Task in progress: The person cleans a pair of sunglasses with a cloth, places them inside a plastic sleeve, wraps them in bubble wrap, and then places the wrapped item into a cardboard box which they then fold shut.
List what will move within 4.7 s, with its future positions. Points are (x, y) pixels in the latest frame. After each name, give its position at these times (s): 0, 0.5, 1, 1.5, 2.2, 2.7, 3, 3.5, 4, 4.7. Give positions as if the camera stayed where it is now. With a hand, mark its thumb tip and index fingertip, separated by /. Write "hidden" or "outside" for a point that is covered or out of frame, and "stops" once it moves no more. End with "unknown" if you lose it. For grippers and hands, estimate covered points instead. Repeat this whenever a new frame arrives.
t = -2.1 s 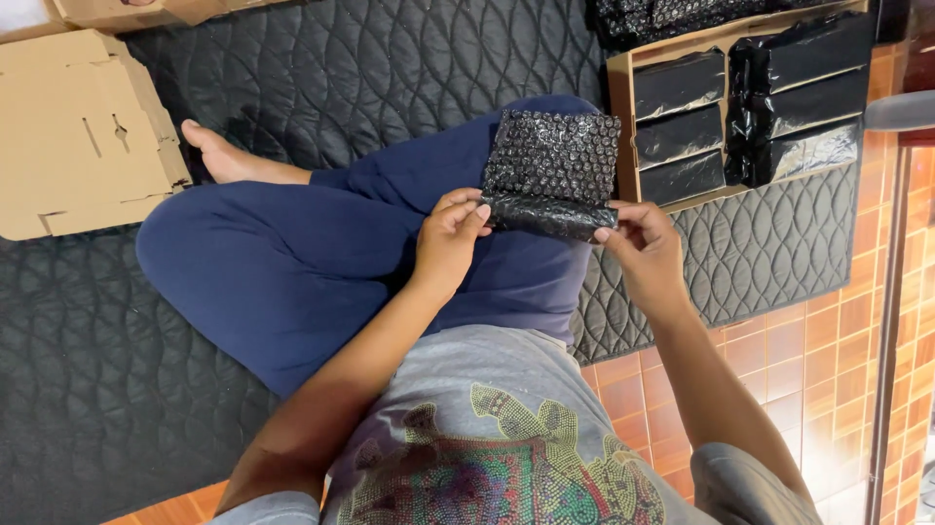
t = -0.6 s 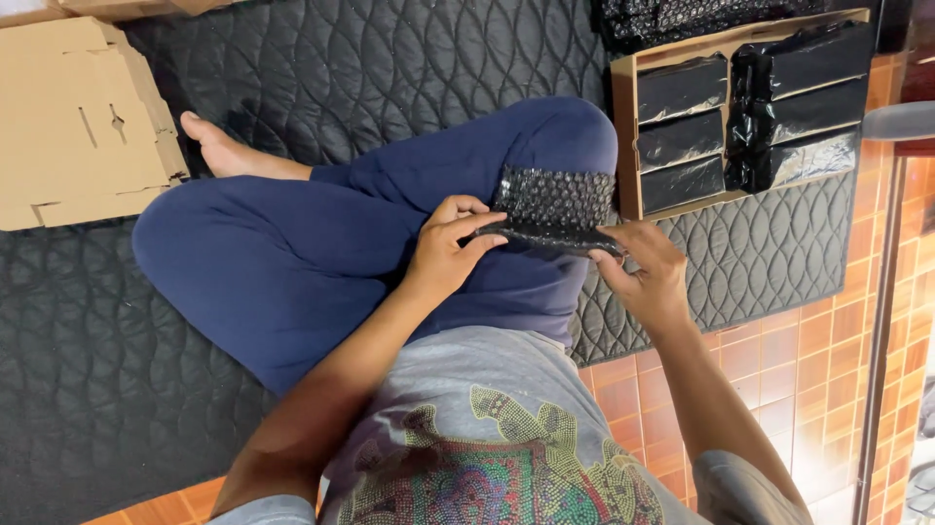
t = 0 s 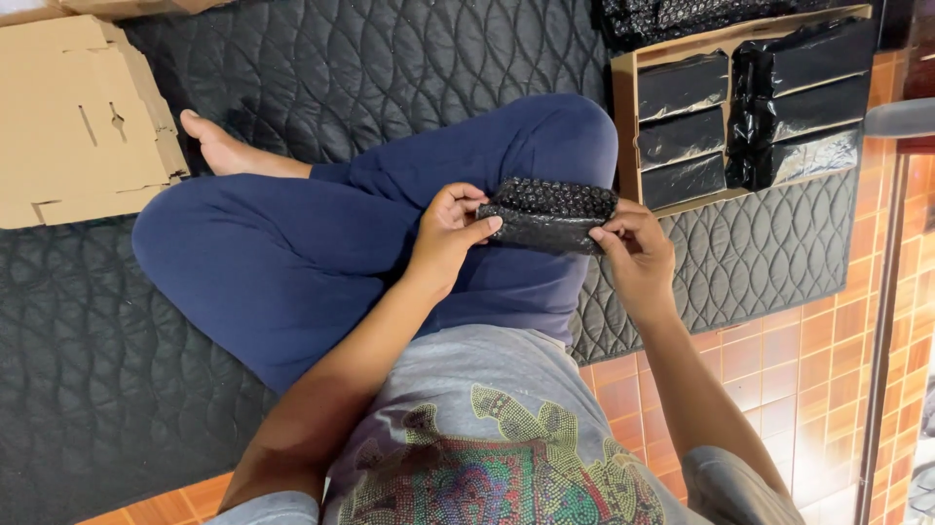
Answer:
black bubble-wrapped sunglasses bundle: (546, 226) (537, 230) (536, 226) (426, 112) (347, 30) (330, 15) stops
small brown folding cardboard box: (76, 122) (76, 122) (76, 122) (76, 122) (76, 122) (76, 122) (76, 122) (45, 138) (191, 84) (512, 205)
left hand: (499, 221)/(480, 196) (489, 221)/(488, 185) (500, 234)/(498, 201) (378, 101)/(376, 105) (292, 13)/(275, 32) outside/(237, 18) (151, 126)/(49, 88) (30, 192)/(40, 186) (52, 270)/(48, 262) (464, 225)/(459, 202)
right hand: (593, 228)/(609, 230) (569, 256)/(586, 228) (577, 237)/(590, 228) (477, 120)/(487, 94) (375, 16)/(391, 10) (377, 8)/outside (396, 8)/(412, 6) (426, 81)/(427, 71) (278, 302)/(223, 240) (465, 344)/(480, 257)

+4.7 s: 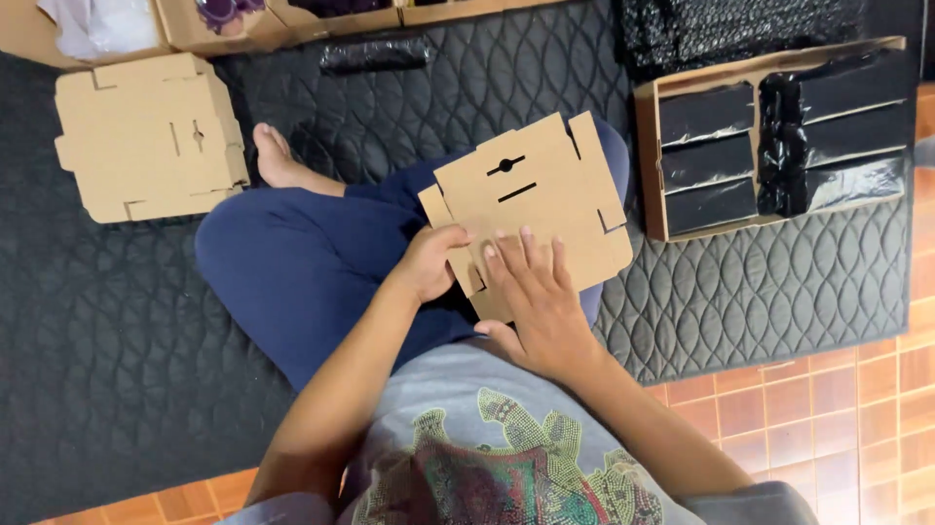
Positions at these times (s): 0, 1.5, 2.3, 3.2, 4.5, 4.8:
small brown folding cardboard box: (529, 216) (529, 230) (513, 260) (500, 266) (421, 235) (399, 224)
left hand: (480, 229)/(478, 210) (470, 198)/(453, 138) (452, 199)/(473, 189) (445, 217)/(455, 203) (364, 175)/(370, 172) (338, 169)/(346, 164)
right hand: (470, 331)/(488, 249) (598, 212)/(631, 169) (553, 220)/(563, 196) (566, 204)/(523, 186) (396, 66)/(390, 43) (391, 68)/(385, 45)

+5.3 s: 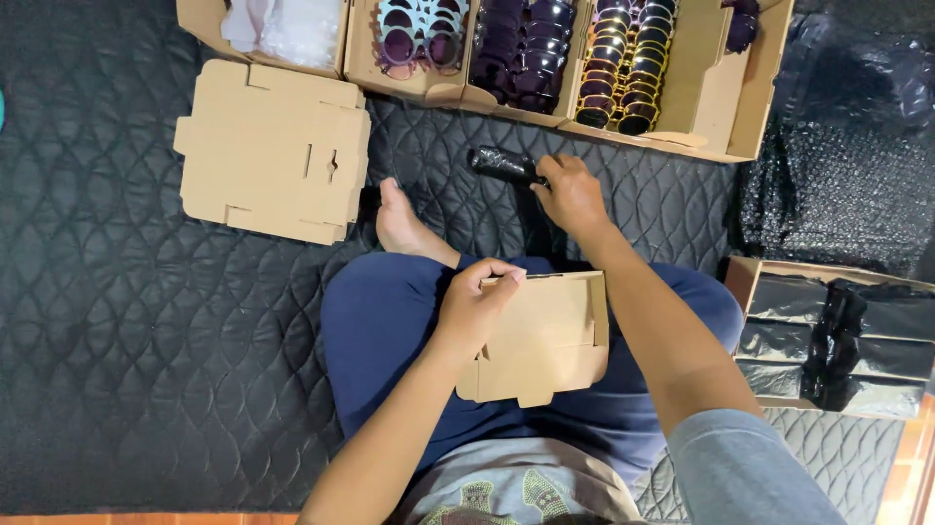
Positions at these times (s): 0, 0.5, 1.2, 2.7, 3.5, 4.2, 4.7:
black bubble-wrapped sunglasses bundle: (516, 168) (580, 198) (530, 281) (586, 288) (580, 393) (590, 410) (602, 398)
small brown folding cardboard box: (535, 335) (549, 327) (546, 330) (639, 310) (597, 368) (603, 380) (613, 387)
left hand: (525, 278)/(525, 274) (495, 257)/(508, 256) (524, 296)/(514, 262) (578, 340)/(526, 283) (535, 363)/(525, 342) (520, 367)/(524, 368) (551, 366)/(559, 363)
right hand: (535, 190)/(543, 175) (598, 221)/(614, 210) (574, 284)/(576, 286) (651, 358)/(674, 334) (660, 413)/(676, 386) (675, 403)/(690, 387) (676, 384)/(679, 356)

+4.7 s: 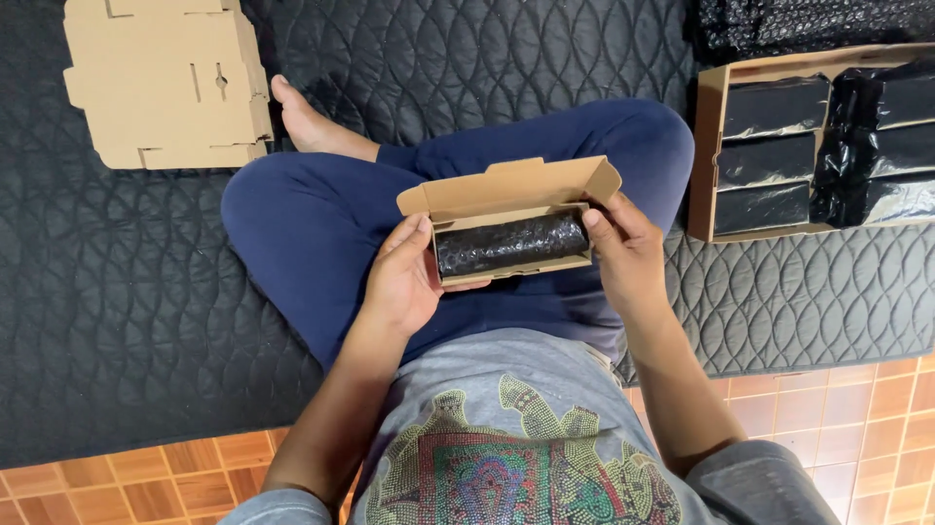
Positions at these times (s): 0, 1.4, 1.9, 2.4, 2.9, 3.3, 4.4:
black bubble-wrapped sunglasses bundle: (511, 244) (499, 233) (498, 233) (488, 237) hidden hidden hidden
small brown folding cardboard box: (511, 225) (502, 219) (499, 223) (489, 221) (440, 202) (430, 205) (434, 194)
left hand: (429, 213)/(441, 209) (417, 221)/(426, 196) (420, 223)/(432, 194) (406, 211)/(427, 190) (428, 194)/(386, 144) (430, 193)/(380, 145) (444, 201)/(373, 146)
right hand: (587, 209)/(588, 179) (606, 197)/(581, 201) (580, 206)/(574, 180) (569, 214)/(559, 192) (512, 229)/(501, 209) (458, 229)/(459, 203) (462, 210)/(463, 200)

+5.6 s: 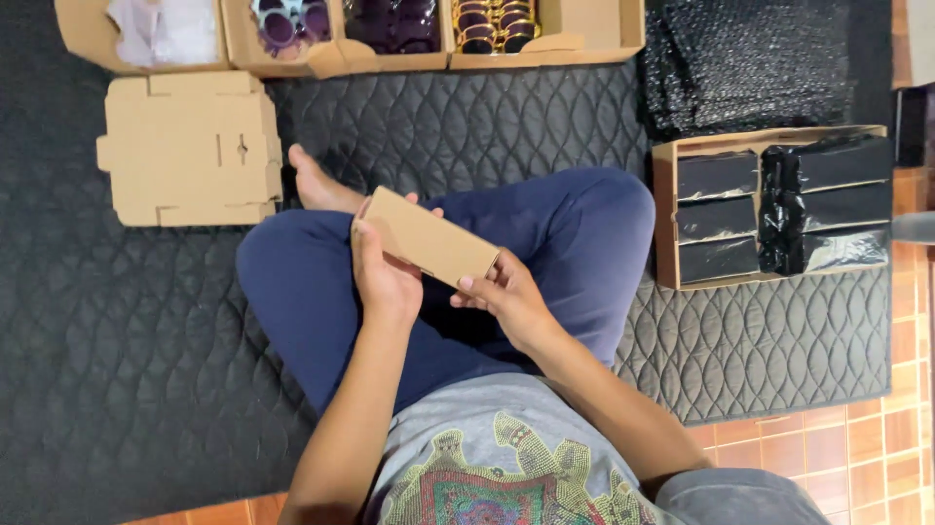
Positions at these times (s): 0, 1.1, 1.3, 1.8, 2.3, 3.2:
small brown folding cardboard box: (428, 239) (486, 276) (449, 225) (466, 204) (449, 222) (446, 202)
left hand: (359, 222)/(372, 200) (477, 252)/(460, 222) (433, 213)/(423, 186) (435, 176)/(420, 156) (420, 196)/(404, 180) (407, 178)/(409, 159)
right hand: (462, 281)/(470, 259) (494, 194)/(503, 146) (472, 264)/(470, 226) (555, 179)/(548, 156) outside outside

